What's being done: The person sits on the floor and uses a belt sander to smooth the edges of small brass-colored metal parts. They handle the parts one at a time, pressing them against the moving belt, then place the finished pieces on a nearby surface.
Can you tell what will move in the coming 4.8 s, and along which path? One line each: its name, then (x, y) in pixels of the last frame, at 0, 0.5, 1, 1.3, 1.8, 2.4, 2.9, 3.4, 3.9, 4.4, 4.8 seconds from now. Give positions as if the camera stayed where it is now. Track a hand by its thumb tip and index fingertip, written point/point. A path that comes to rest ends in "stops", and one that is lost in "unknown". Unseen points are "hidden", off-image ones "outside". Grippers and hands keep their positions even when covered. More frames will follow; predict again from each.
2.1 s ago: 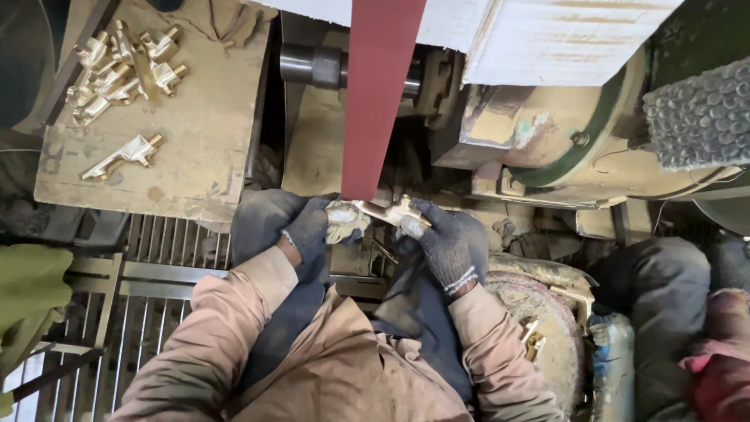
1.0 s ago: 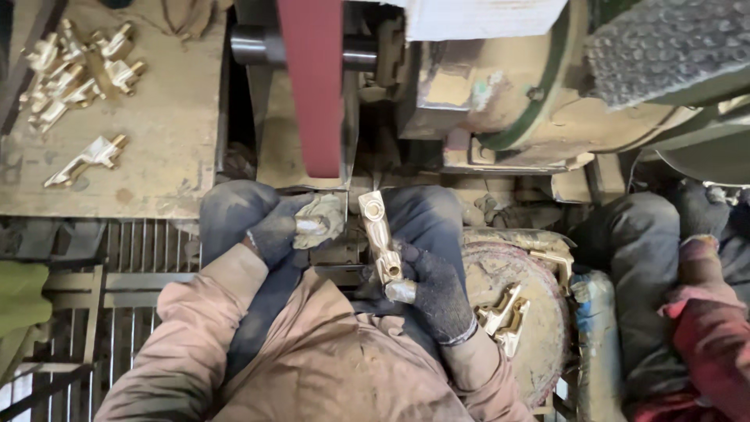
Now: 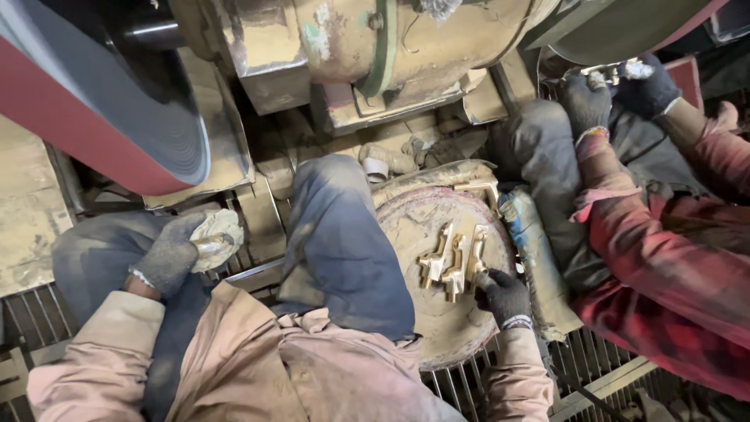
brass faucet-shaped part: (477, 256) (468, 255) (456, 254) stops
brass faucet-shaped part: outside outside outside outside outside (170, 254) (272, 274) (243, 199) (230, 184) (225, 184) (222, 188)
small dirty rag: (218, 238) (206, 227) outside outside outside (92, 296) (201, 270) (184, 225) (187, 217) (197, 227) (204, 233)
left hand: (224, 244)/(233, 221) (215, 229)/(215, 203) outside outside outside (103, 297)/(101, 244) (224, 286)/(215, 255) (212, 234)/(198, 201) (204, 209)/(196, 190) (213, 212)/(212, 199) (217, 215)/(222, 203)
right hand: (479, 273)/(482, 270) (429, 213)/(420, 198) (294, 227)/(290, 210) (291, 223)/(291, 207) (294, 226)/(298, 216) (204, 321)/(190, 255) (289, 287)/(285, 276) (247, 213)/(245, 170) (225, 184)/(225, 148) (211, 165)/(206, 133) (189, 137)/(191, 132)

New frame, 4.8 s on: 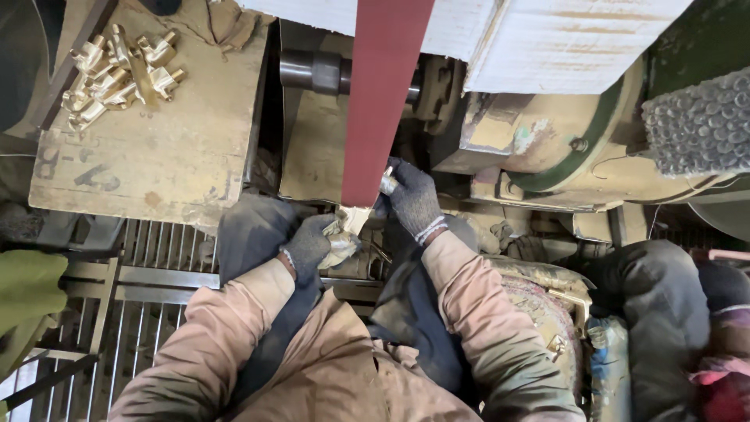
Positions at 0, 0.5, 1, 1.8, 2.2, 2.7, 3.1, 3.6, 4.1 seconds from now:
brass faucet-shaped part: (361, 211) (355, 210) (351, 219) (343, 249) (338, 205) stops
small dirty rag: (340, 244) (339, 241) (327, 247) (308, 246) (308, 215) (318, 216) stops
left hand: (358, 234)/(363, 226) (352, 228)/(360, 226) (342, 240)/(348, 234) (316, 254)/(326, 216) (325, 199)/(327, 174) (330, 191)/(335, 192) (330, 199)/(334, 194) (324, 190)/(329, 186) (321, 184)/(333, 182)
right hand: (375, 170)/(373, 165) (376, 161)/(367, 176) (380, 179)/(379, 193) (390, 268)/(393, 245) (377, 217)/(370, 201) (377, 191)/(369, 196) (380, 204)/(372, 199) (376, 201)/(371, 203) (375, 213)/(377, 206)

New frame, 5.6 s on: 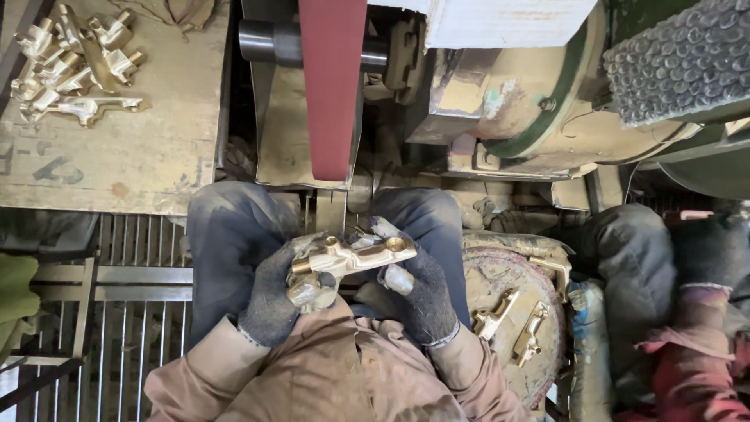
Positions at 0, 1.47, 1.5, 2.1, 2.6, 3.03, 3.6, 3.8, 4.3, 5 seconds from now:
brass faucet-shaped part: (354, 256) (341, 192) (340, 189) (344, 183) (338, 183) (342, 184) (341, 183) (342, 181) (343, 184) (339, 188)
small dirty rag: (312, 275) (289, 208) (289, 204) (300, 198) (301, 197) (301, 200) (304, 202) (308, 203) (302, 202) (301, 207)
left hand: (326, 274)/(326, 241) (307, 212)/(304, 183) (308, 206)/(304, 178) (310, 185)/(313, 170) (313, 178)/(319, 169) (315, 182)/(317, 171) (316, 185)/(318, 176) (317, 187)/(320, 180) (309, 190)/(316, 177) (306, 192)/(313, 185)
right hand: (389, 271)/(378, 226) (361, 205)/(361, 182) (360, 200)/(360, 178) (362, 184)/(363, 167) (358, 168)/(355, 177) (365, 180)/(361, 167) (370, 176)/(363, 170) (369, 170)/(362, 172) (367, 179)/(363, 169) (361, 170)/(357, 177)

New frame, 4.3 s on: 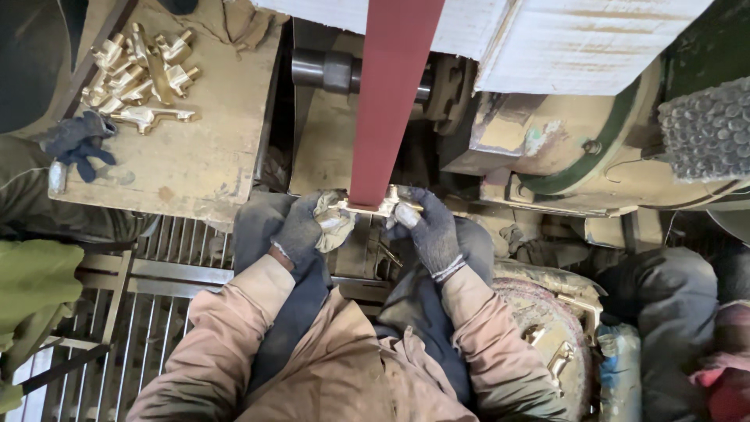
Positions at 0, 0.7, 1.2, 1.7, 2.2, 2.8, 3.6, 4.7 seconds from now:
brass faucet-shaped part: (375, 209) (370, 213) (371, 275) (380, 277) (391, 219) (380, 241) (380, 284) (375, 280)
small dirty rag: (334, 223) (332, 227) (321, 265) (329, 276) (348, 229) (334, 241) (346, 256) (339, 261)
left hand: (342, 212)/(349, 200) (338, 213)/(345, 207) (333, 271)/(343, 241) (341, 282)/(349, 255) (359, 221)/(368, 212) (342, 232)/(352, 218) (369, 219)/(392, 222) (352, 237)/(373, 231)
right hand: (400, 206)/(396, 195) (395, 196)/(389, 202) (392, 300)/(398, 267) (405, 299)/(407, 261) (412, 231)/(413, 211) (400, 259)/(398, 238) (383, 325)/(393, 284) (387, 323)/(395, 281)

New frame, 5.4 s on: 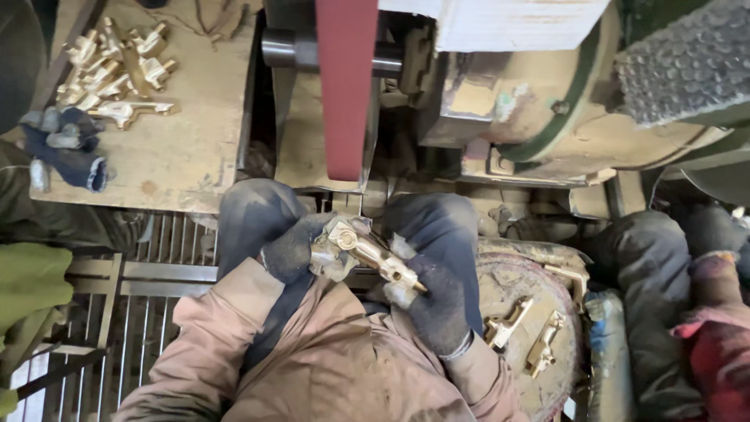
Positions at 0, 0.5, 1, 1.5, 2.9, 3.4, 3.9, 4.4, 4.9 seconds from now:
brass faucet-shaped part: (375, 254) (556, 305) (555, 336) (539, 331) hidden hidden hidden hidden hidden
brass faucet-shaped part: (129, 111) (129, 111) (129, 111) (129, 111) (193, 133) (194, 172) (314, 237) (386, 253) (374, 230)
small dirty rag: (334, 250) (334, 236) (289, 220) (207, 214) hidden (170, 202) (254, 260) (299, 254) (323, 240)
left hand: (344, 247)/(363, 229) (342, 241)/(346, 223) (299, 224)/(294, 201) (228, 219)/(211, 195) (167, 147)/(171, 134) (188, 195)/(171, 173) (242, 237)/(277, 239) (292, 223)/(291, 243) (342, 257)/(343, 224)
right hand: (390, 287)/(395, 254) (561, 327)/(564, 316) (554, 347)/(563, 340) (426, 225)/(429, 214) (426, 213)/(426, 201) (424, 207)/(424, 194) (367, 259)/(361, 213) (416, 239)/(400, 226) (391, 238)/(394, 207)

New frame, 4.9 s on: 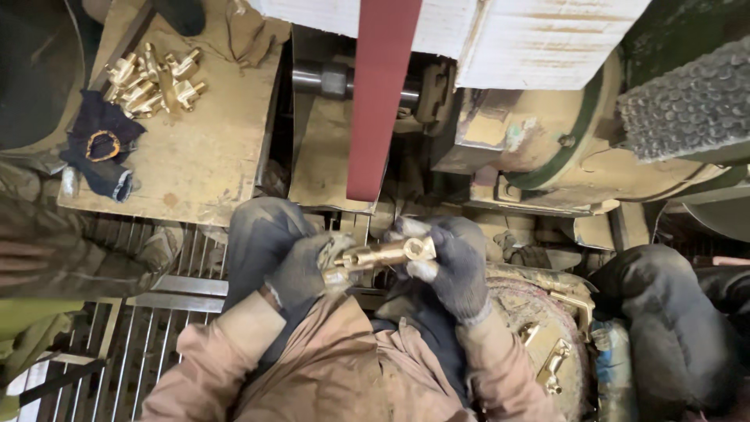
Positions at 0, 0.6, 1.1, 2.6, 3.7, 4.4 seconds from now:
brass faucet-shaped part: (384, 253) (377, 211) (370, 211) (365, 227) (350, 211) (346, 202)
small dirty rag: (336, 260) (343, 226) (343, 232) (328, 251) (311, 218) (321, 211)
left hand: (355, 278)/(356, 246) (362, 225)/(361, 214) (362, 230)/(361, 213) (345, 248)/(352, 234) (325, 212)/(331, 192) (335, 185)/(338, 190)
right hand: (405, 261)/(408, 231) (394, 217)/(402, 205) (383, 198)/(393, 176) (394, 202)/(391, 190) (385, 228)/(389, 213) (379, 191)/(369, 197)

